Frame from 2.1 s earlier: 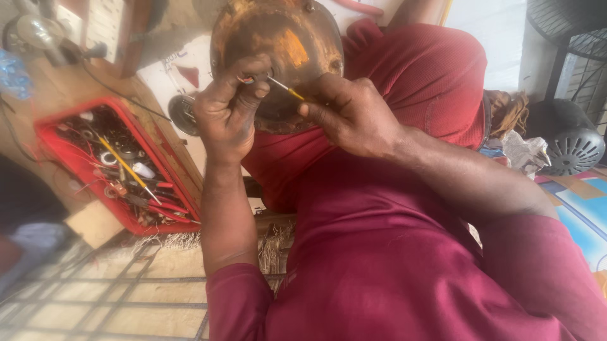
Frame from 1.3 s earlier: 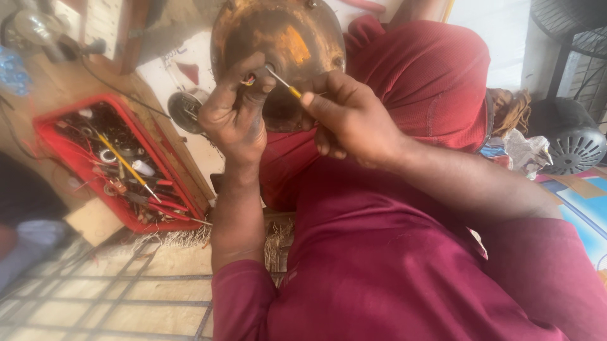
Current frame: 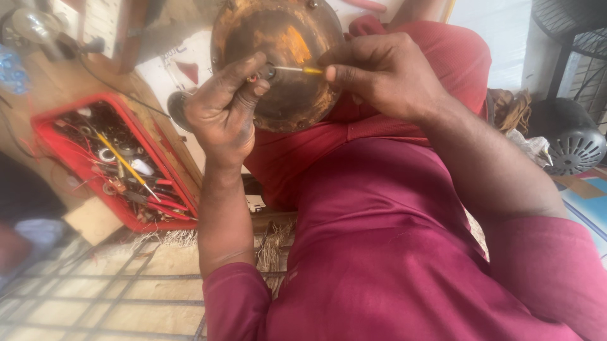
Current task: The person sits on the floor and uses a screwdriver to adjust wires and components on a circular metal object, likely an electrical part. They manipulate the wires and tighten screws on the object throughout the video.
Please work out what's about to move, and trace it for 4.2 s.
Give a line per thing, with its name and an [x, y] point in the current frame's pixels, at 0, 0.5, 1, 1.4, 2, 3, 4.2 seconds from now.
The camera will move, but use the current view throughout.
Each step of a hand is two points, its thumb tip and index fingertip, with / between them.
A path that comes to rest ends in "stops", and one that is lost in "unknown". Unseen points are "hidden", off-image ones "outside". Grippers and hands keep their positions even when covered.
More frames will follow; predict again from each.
yellow-handled screwdriver: [316, 71] [312, 68] [315, 76] [316, 76] [320, 70] [324, 71] [293, 47]
rusty round fan motor with wires: [278, 62] [279, 67] [278, 70] [278, 64] [282, 63] [291, 66] [281, 66]
left hand: [264, 83]/[254, 60] [272, 85]/[260, 68] [271, 91]/[267, 70] [276, 84]/[268, 60] [280, 80]/[277, 62] [285, 67]/[286, 59] [282, 72]/[284, 75]
right hand: [330, 74]/[320, 63] [325, 57]/[332, 65] [331, 84]/[315, 59] [327, 75]/[320, 81] [328, 81]/[311, 69] [327, 82]/[310, 72] [296, 72]/[272, 54]

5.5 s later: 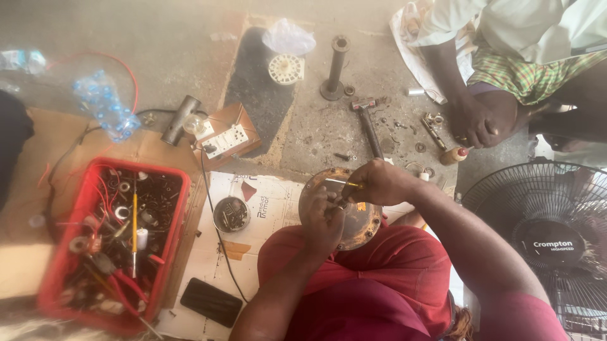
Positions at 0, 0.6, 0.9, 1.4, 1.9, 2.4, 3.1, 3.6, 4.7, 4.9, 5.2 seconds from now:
yellow-handled screwdriver: [353, 185] [348, 188] [358, 187] [364, 181] [366, 190] [370, 193] [392, 189] [392, 212] [381, 240] [380, 244] [381, 245]
rusty round fan motor with wires: [340, 208] [338, 207] [341, 207] [339, 210] [338, 209] [337, 210] [341, 209] [341, 209] [352, 205] stops
left hand: [335, 208]/[333, 196] [341, 200]/[336, 196] [337, 204]/[336, 194] [338, 207]/[337, 204] [338, 210]/[336, 208] [337, 210]/[335, 208] [342, 214]/[337, 214] [329, 229]/[331, 232] [358, 209]/[351, 201] [359, 212]/[350, 195] [353, 209]/[351, 192]
right hand: [351, 198]/[343, 194] [343, 200]/[340, 190] [352, 197]/[347, 194] [358, 193]/[350, 188] [354, 200]/[349, 196] [356, 198]/[350, 197] [377, 184]/[374, 188] [375, 211]/[372, 216] [364, 235]/[361, 242] [361, 238]/[361, 245] [363, 241]/[358, 247]

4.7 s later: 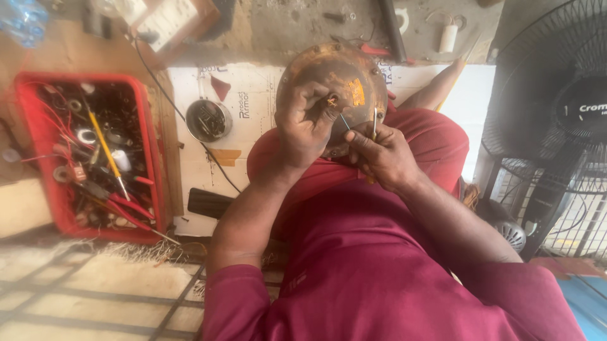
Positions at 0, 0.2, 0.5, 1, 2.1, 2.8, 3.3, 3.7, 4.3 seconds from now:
yellow-handled screwdriver: [374, 137] [373, 142] [375, 142] [347, 131] [326, 135] [343, 125] [340, 124] [329, 124] [349, 126]
left hand: [340, 105]/[329, 95] [342, 107]/[328, 85] [336, 104]/[329, 81] [322, 106]/[315, 82] [323, 104]/[325, 84] [316, 103]/[321, 84] [320, 102]/[319, 82] [316, 104]/[312, 84] [315, 105]/[319, 86]
right hand: [352, 134]/[350, 142] [349, 138]/[350, 146] [352, 140]/[347, 147] [355, 145]/[346, 125] [321, 143]/[327, 125] [343, 133]/[339, 111] [338, 131]/[335, 112] [331, 133]/[328, 116] [346, 130]/[345, 116]

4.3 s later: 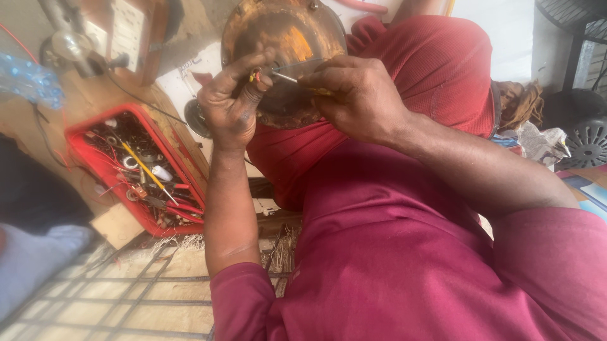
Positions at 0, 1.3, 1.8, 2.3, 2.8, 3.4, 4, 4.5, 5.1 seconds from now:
yellow-handled screwdriver: [315, 89] [300, 87] [302, 89] [308, 88] [302, 89] [300, 81] [307, 76] [306, 76] [311, 74]
left hand: [268, 82]/[261, 60] [268, 80]/[257, 56] [269, 81]/[258, 56] [270, 79]/[258, 55] [267, 79]/[249, 61] [268, 76]/[255, 61] [264, 81]/[260, 82] [274, 84]/[256, 64] [272, 71]/[254, 50]
right hand: [314, 95]/[304, 81] [309, 101]/[301, 83] [308, 102]/[302, 94] [310, 94]/[301, 76] [293, 100]/[294, 81] [297, 93]/[295, 71] [306, 87]/[306, 70] [307, 81]/[306, 76] [312, 81]/[310, 70]

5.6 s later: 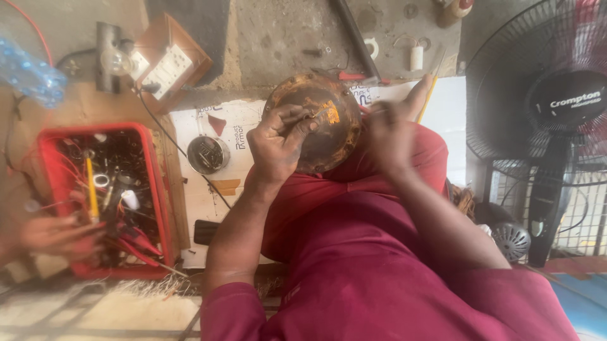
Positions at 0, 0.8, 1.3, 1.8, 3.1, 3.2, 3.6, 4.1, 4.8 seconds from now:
yellow-handled screwdriver: [323, 125] [313, 115] [340, 139] [364, 155] [324, 132] [323, 128] [334, 139] [321, 144] [318, 141]
rusty round fan motor with wires: [312, 122] [299, 121] [304, 123] [297, 122] [301, 122] [300, 117] [309, 119] [307, 113] [309, 111]
left hand: [311, 122]/[305, 108] [305, 116]/[302, 104] [311, 113]/[309, 105] [307, 116]/[298, 102] [282, 123]/[276, 115] [235, 130]/[235, 119] [306, 123]/[309, 106] [301, 121]/[294, 105] [301, 121]/[297, 102]
right hand: [373, 107]/[383, 89] [301, 123]/[307, 118] [320, 147]/[320, 156] [342, 162]/[344, 171] [333, 138]/[324, 127] [333, 139]/[325, 128] [332, 145]/[327, 130] [329, 136]/[319, 138] [328, 135]/[317, 138]

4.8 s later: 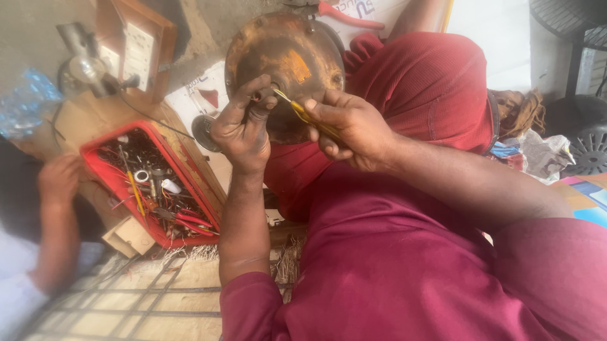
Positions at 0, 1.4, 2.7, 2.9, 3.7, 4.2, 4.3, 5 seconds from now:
yellow-handled screwdriver: [303, 114] [291, 86] [370, 13] [289, 86] [351, 98] [419, 64] [419, 38] [291, 92]
rusty round fan motor with wires: [285, 78] [289, 87] [290, 76] [278, 99] [283, 95] [283, 94] [285, 94] [288, 88]
left hand: [273, 99]/[262, 76] [268, 84]/[259, 72] [235, 76]/[236, 65] [271, 122]/[256, 105] [287, 94]/[279, 85] [293, 100]/[283, 86] [292, 86]/[279, 82] [283, 102]/[290, 104]
right hand: [312, 104]/[303, 109] [297, 93]/[298, 85] [348, 43]/[345, 15] [279, 103]/[252, 76] [321, 110]/[323, 115] [377, 80]/[381, 83] [368, 63]/[370, 64] [265, 105]/[259, 93]

